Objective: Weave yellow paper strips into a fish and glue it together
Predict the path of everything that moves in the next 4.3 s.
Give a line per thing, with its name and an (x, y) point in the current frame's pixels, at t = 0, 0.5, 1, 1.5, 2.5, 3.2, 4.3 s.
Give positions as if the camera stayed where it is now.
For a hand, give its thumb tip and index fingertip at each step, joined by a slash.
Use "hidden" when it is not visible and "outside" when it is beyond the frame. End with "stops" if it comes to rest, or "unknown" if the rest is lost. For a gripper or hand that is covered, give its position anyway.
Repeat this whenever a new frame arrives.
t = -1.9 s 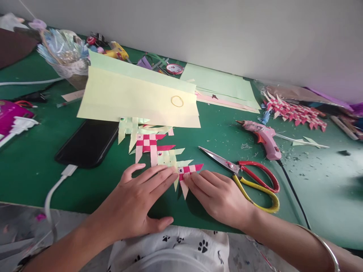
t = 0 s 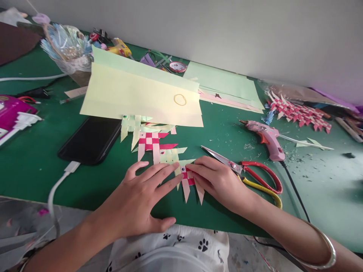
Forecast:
left hand: (172, 211)/(184, 179) (172, 216)/(184, 179) (173, 212)/(183, 176) (173, 210)/(182, 170) (172, 209)/(183, 168) (178, 221)/(186, 169) (138, 132)/(121, 106)
right hand: (195, 174)/(186, 171) (197, 174)/(185, 169) (196, 175)/(184, 171) (197, 176)/(185, 173) (197, 176)/(187, 173) (197, 177)/(186, 174) (210, 163)/(199, 164)

